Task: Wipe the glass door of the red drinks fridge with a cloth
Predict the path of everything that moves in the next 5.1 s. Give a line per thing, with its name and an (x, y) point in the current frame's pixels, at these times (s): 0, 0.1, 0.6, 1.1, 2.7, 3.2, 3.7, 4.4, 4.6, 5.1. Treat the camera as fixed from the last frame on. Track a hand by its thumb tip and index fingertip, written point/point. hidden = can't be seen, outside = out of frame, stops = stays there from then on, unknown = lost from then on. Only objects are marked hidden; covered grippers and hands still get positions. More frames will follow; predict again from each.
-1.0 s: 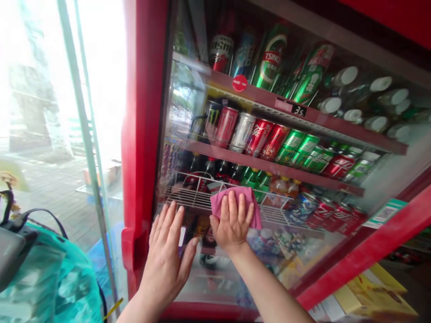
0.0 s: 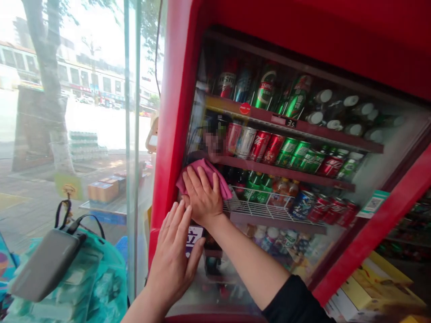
pink cleaning cloth: (203, 179) (206, 173) (248, 171) (304, 179) (252, 213) (291, 192) (339, 203) (299, 169) (346, 167) (334, 151)
left hand: (198, 237)/(191, 208) (200, 236)/(194, 207) (227, 234)/(223, 205) (263, 232)/(265, 205) (254, 236)/(252, 209) (282, 226)/(286, 200) (296, 235)/(302, 209) (289, 205)/(299, 180) (297, 195)/(305, 169) (301, 178)/(314, 150)
right hand: (183, 193)/(182, 173) (185, 187)/(186, 166) (227, 183)/(232, 162) (281, 188)/(293, 168) (232, 222)/(238, 208) (270, 202)/(281, 184) (314, 205)/(339, 193) (283, 183)/(287, 161) (321, 174)/(334, 155) (310, 153)/(329, 134)

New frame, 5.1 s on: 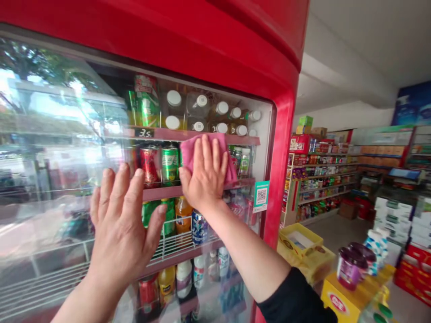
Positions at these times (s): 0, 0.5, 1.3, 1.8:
pink cleaning cloth: (208, 159) (218, 172) (146, 141) outside
left hand: (162, 208)/(142, 172) (143, 209)/(119, 174) (33, 256)/outside outside
right hand: (182, 167)/(196, 141) (199, 196)/(198, 168) (119, 160)/(122, 115) outside

